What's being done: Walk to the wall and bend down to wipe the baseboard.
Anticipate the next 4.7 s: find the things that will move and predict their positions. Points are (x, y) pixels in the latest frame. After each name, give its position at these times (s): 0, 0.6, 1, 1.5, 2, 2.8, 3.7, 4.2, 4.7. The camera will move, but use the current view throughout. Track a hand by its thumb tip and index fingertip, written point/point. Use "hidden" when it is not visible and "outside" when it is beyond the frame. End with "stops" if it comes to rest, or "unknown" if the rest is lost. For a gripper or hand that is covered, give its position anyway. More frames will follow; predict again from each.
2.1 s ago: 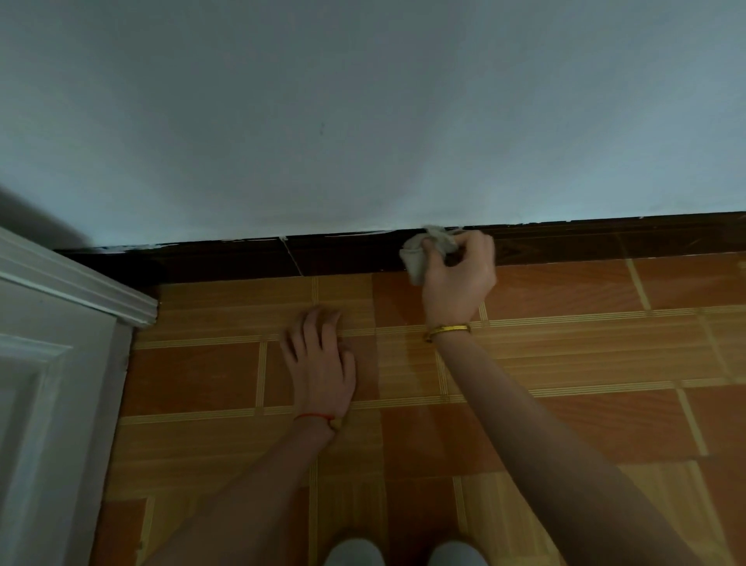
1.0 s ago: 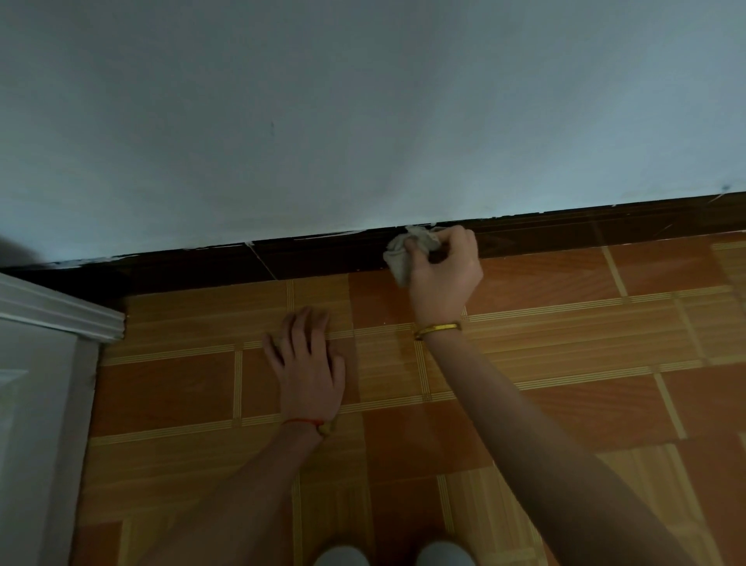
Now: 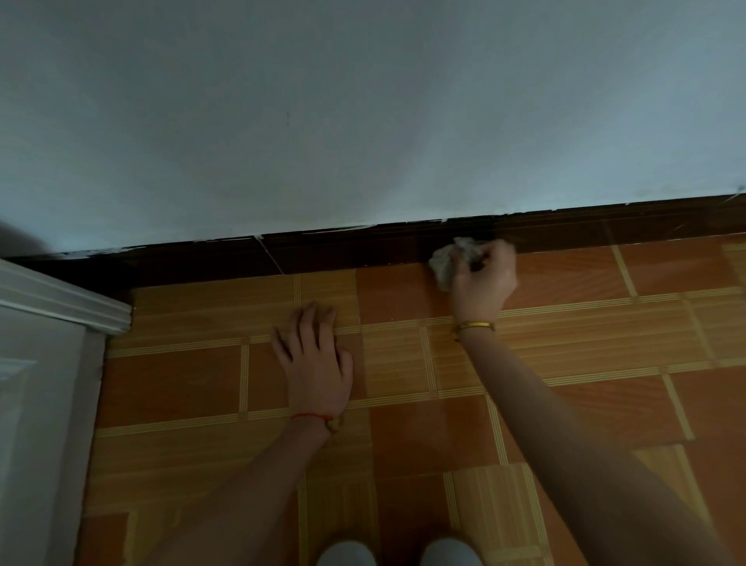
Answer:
crumpled gray cloth: (453, 258) (452, 245) (491, 237) (488, 239) (487, 243) (572, 232) (499, 244) (506, 242) (549, 236)
left hand: (337, 345)/(329, 315) (337, 345)/(329, 314) (350, 338)/(343, 310) (403, 326)/(397, 299) (401, 326)/(393, 298) (404, 328)/(394, 301) (435, 330)/(424, 300) stops
right hand: (459, 254)/(473, 257) (459, 237)/(472, 246) (499, 228)/(514, 236) (495, 235)/(510, 241) (499, 236)/(514, 242) (576, 223)/(593, 231) (501, 238)/(516, 242) (510, 235)/(524, 241) (551, 227)/(569, 235)

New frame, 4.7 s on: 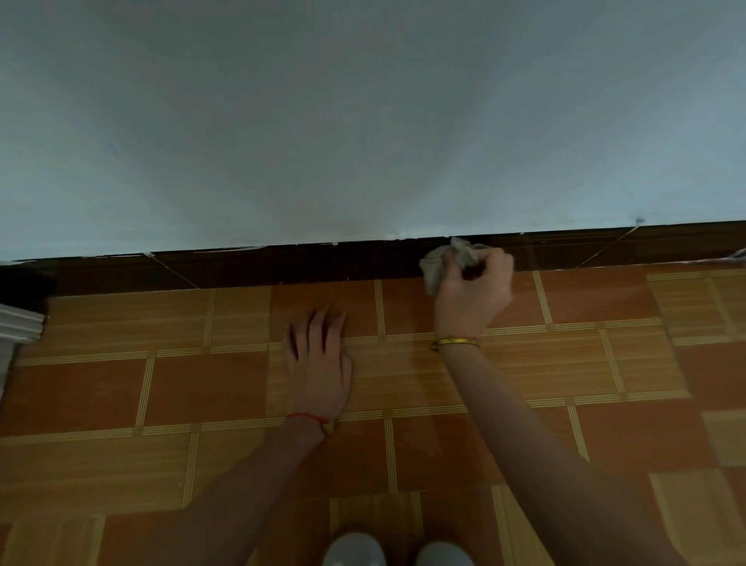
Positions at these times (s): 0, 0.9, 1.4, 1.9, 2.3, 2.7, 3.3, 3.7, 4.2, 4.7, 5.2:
crumpled gray cloth: (445, 260) (438, 261) (414, 263) (389, 267) (448, 266) (445, 283) (458, 267) (468, 254) (463, 260) (466, 266) (498, 260)
left hand: (340, 348)/(338, 318) (338, 350)/(338, 318) (338, 351)/(338, 317) (339, 352)/(338, 318) (338, 351)/(339, 317) (339, 350)/(340, 318) (339, 351)/(339, 317) (338, 351)/(339, 317) (367, 340)/(364, 310) (406, 338)/(399, 309) (408, 334)/(401, 306)
right hand: (449, 251)/(463, 261) (447, 251)/(458, 259) (423, 254)/(434, 260) (395, 260)/(405, 267) (454, 260)/(465, 266) (454, 279)/(466, 279) (463, 260)/(477, 264) (476, 242)/(493, 249) (471, 251)/(487, 259) (476, 262)/(488, 263) (511, 254)/(521, 258)

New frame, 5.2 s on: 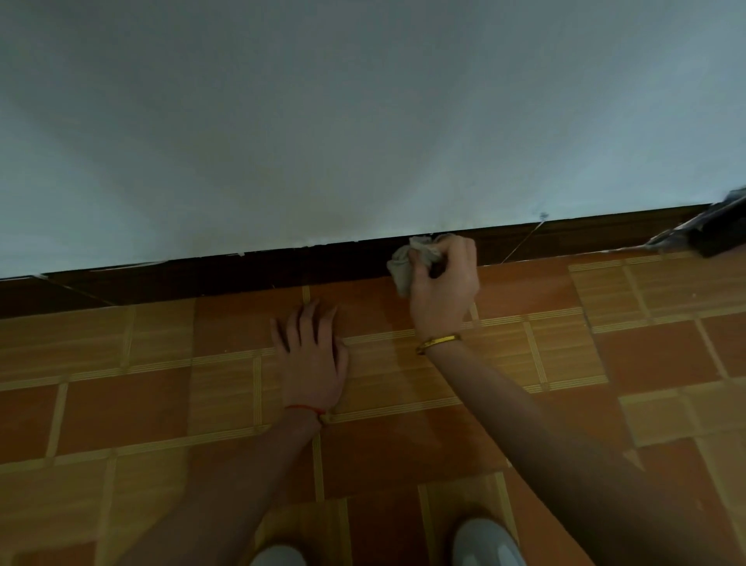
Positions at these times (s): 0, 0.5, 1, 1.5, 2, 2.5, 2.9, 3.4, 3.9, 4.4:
crumpled gray cloth: (410, 260) (428, 260) (449, 257) (438, 260) (464, 268) (463, 268) (404, 262) (459, 255) (532, 245) (551, 247)
left hand: (336, 338)/(330, 310) (335, 338)/(327, 311) (340, 342)/(330, 311) (340, 345)/(329, 311) (341, 344)/(330, 313) (340, 345)/(330, 314) (341, 347)/(330, 314) (342, 345)/(330, 312) (383, 338)/(377, 306) (400, 332)/(389, 302)
right hand: (424, 253)/(431, 257) (440, 252)/(449, 257) (457, 248)/(468, 253) (446, 252)/(456, 257) (469, 263)/(481, 266) (469, 262)/(480, 265) (413, 251)/(424, 258) (471, 246)/(480, 253) (537, 237)/(551, 241) (560, 242)/(573, 247)

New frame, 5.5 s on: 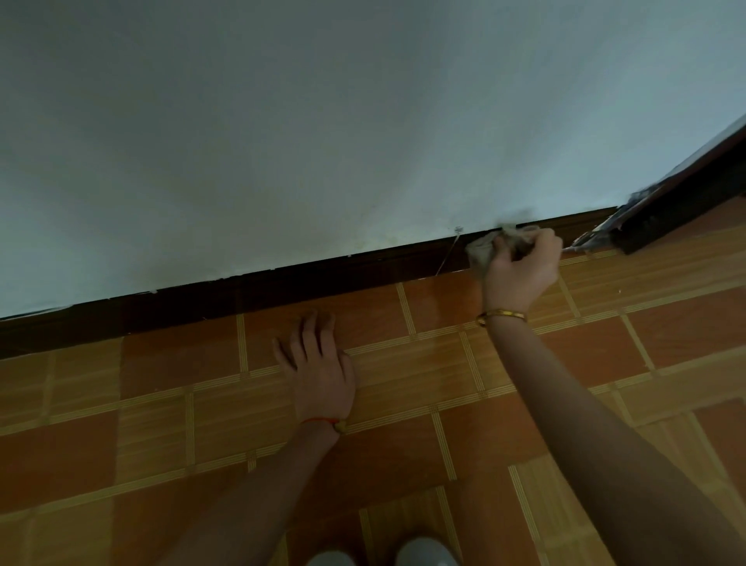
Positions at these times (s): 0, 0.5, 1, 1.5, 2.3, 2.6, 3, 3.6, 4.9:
crumpled gray cloth: (492, 246) (495, 245) (499, 249) (482, 259) (495, 254) (488, 253) (473, 257) (493, 253) (568, 232)
left hand: (338, 351)/(328, 321) (336, 351)/(328, 322) (378, 341)/(370, 310) (377, 341)/(365, 314) (389, 341)/(373, 319) (402, 344)/(383, 321) (408, 338)/(389, 313) stops
right hand: (501, 237)/(513, 244) (499, 237)/(513, 241) (507, 239)/(519, 242) (489, 252)/(501, 253) (501, 248)/(514, 252) (494, 243)/(510, 246) (478, 248)/(490, 252) (502, 244)/(514, 246) (576, 222)/(590, 229)

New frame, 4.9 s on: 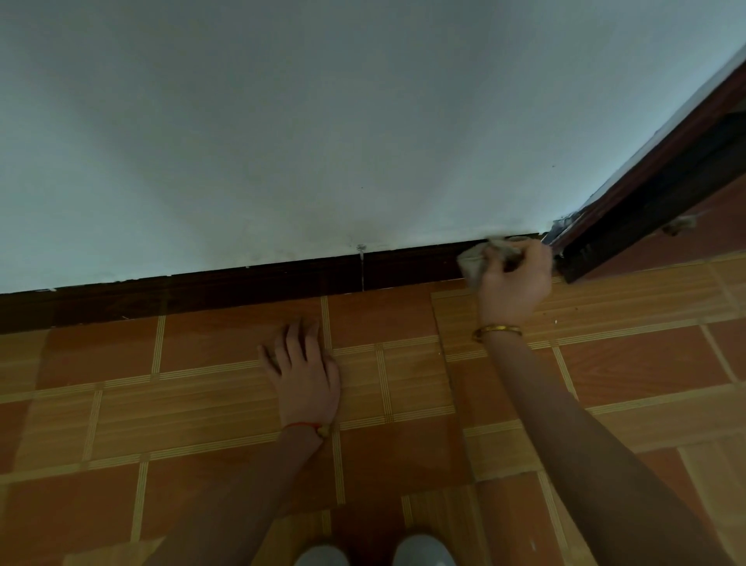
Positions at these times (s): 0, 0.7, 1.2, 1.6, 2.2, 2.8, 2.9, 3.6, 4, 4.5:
crumpled gray cloth: (483, 258) (516, 255) (508, 262) (431, 287) (492, 282) (505, 278) (526, 267) (414, 278) (484, 252) (491, 251)
right hand: (491, 248)/(503, 256) (525, 245)/(538, 250) (518, 259)/(530, 258) (446, 286)/(450, 278) (491, 284)/(522, 273) (512, 280)/(526, 269) (536, 275)/(555, 262) (418, 280)/(429, 272) (487, 251)/(502, 248) (494, 251)/(510, 248)

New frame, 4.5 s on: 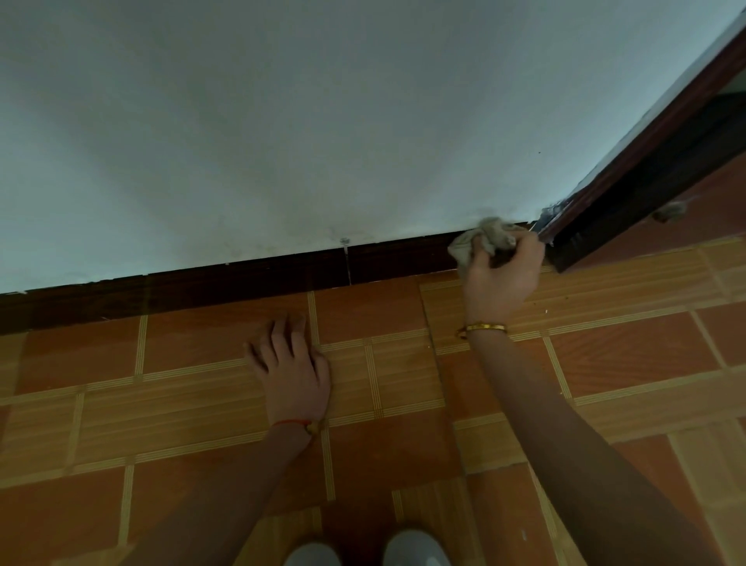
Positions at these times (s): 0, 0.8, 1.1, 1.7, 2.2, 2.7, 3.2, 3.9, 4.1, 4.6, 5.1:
crumpled gray cloth: (479, 242) (415, 257) (484, 246) (463, 253) (415, 277) (408, 282) (442, 267) (317, 272) (344, 265) (286, 281) (363, 276)
left hand: (314, 353)/(299, 323) (314, 353)/(298, 324) (314, 353)/(299, 323) (313, 353)/(298, 322) (313, 352)/(298, 323) (314, 353)/(298, 322) (310, 350)/(296, 323) (256, 370)/(246, 343) (249, 371)/(239, 343) (237, 376)/(225, 345) (236, 379)/(224, 345)
right hand: (482, 242)/(498, 237) (424, 256)/(432, 253) (493, 243)/(507, 241) (470, 254)/(480, 250) (426, 281)/(431, 269) (421, 285)/(424, 273) (446, 269)/(455, 263) (323, 271)/(332, 265) (351, 262)/(361, 257) (294, 282)/(297, 276) (367, 278)/(377, 273)

